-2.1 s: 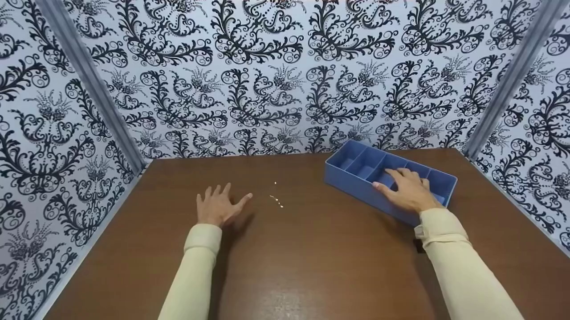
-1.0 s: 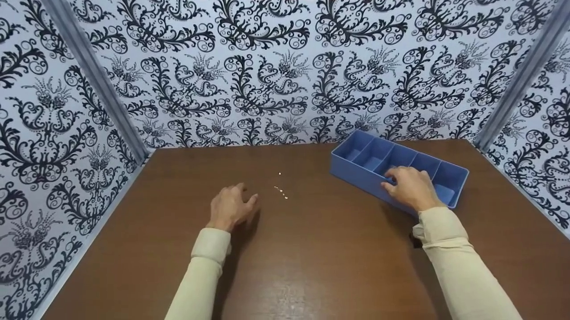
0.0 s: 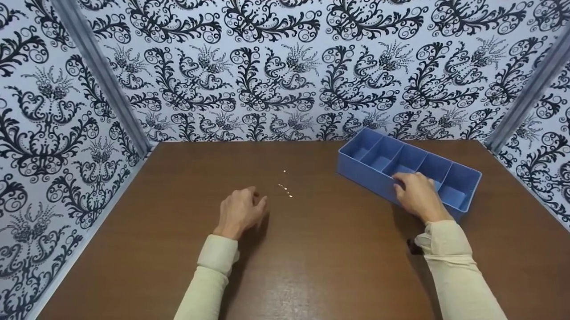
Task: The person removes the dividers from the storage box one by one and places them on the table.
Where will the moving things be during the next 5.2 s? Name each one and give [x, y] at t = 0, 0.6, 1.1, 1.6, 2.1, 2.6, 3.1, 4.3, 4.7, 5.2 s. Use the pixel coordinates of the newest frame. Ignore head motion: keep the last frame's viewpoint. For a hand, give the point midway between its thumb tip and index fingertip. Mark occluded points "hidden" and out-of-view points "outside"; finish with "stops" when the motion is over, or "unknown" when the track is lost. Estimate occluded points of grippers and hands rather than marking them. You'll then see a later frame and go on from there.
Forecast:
blue plastic storage box: [408, 173] [408, 174] [404, 176] [387, 177] [362, 179] [342, 185] [330, 192] [324, 196] stops
right hand: [396, 184] [397, 183] [393, 185] [377, 189] [356, 195] [338, 205] [328, 213] [339, 215] [347, 215] [383, 198]

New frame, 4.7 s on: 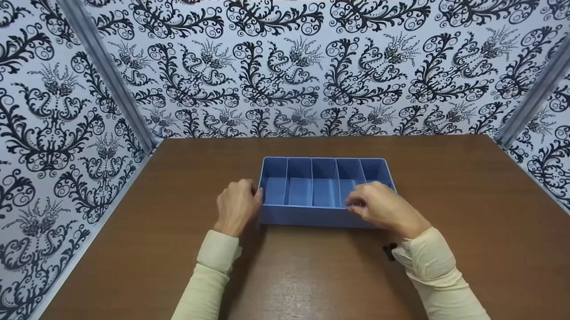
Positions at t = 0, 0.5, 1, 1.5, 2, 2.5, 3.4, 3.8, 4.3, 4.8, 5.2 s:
blue plastic divider: [287, 181] [287, 181] [287, 181] [287, 181] [290, 177] [288, 176] [287, 175] [287, 173] [287, 172] stops
left hand: [260, 195] [261, 195] [259, 194] [271, 187] [290, 190] [287, 192] [284, 188] stops
right hand: [350, 210] [388, 193] stops

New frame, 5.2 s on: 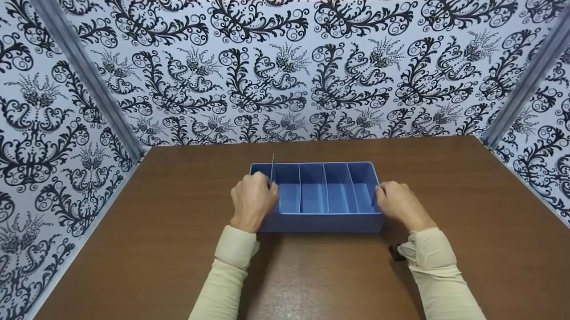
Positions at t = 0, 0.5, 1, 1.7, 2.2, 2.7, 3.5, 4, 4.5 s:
blue plastic divider: [272, 177] [272, 175] [270, 173] [268, 172] [266, 176] [253, 173] [227, 176] [224, 182] [226, 189]
left hand: [272, 192] [270, 190] [269, 188] [267, 185] [264, 180] [250, 173] [222, 179] [218, 187] [219, 193]

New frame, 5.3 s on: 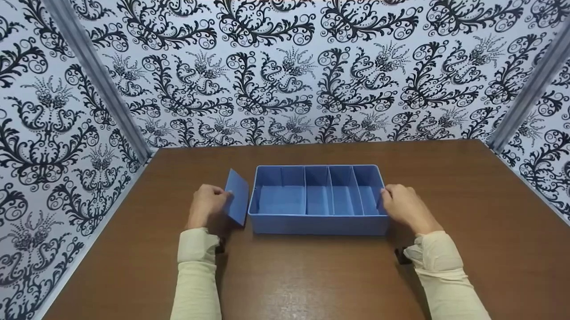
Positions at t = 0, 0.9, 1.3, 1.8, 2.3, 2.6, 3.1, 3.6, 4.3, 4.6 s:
left hand: [230, 201] [222, 207] [222, 209] [221, 213] [221, 214] [220, 214] [220, 214] [220, 214] [230, 190] [248, 187]

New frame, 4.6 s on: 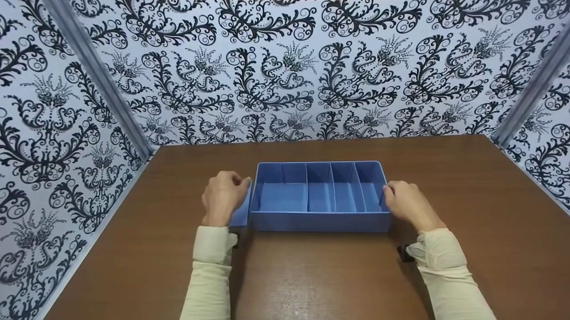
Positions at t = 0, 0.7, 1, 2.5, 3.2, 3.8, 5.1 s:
left hand: [249, 184] [279, 185] [297, 188] [311, 196] stops

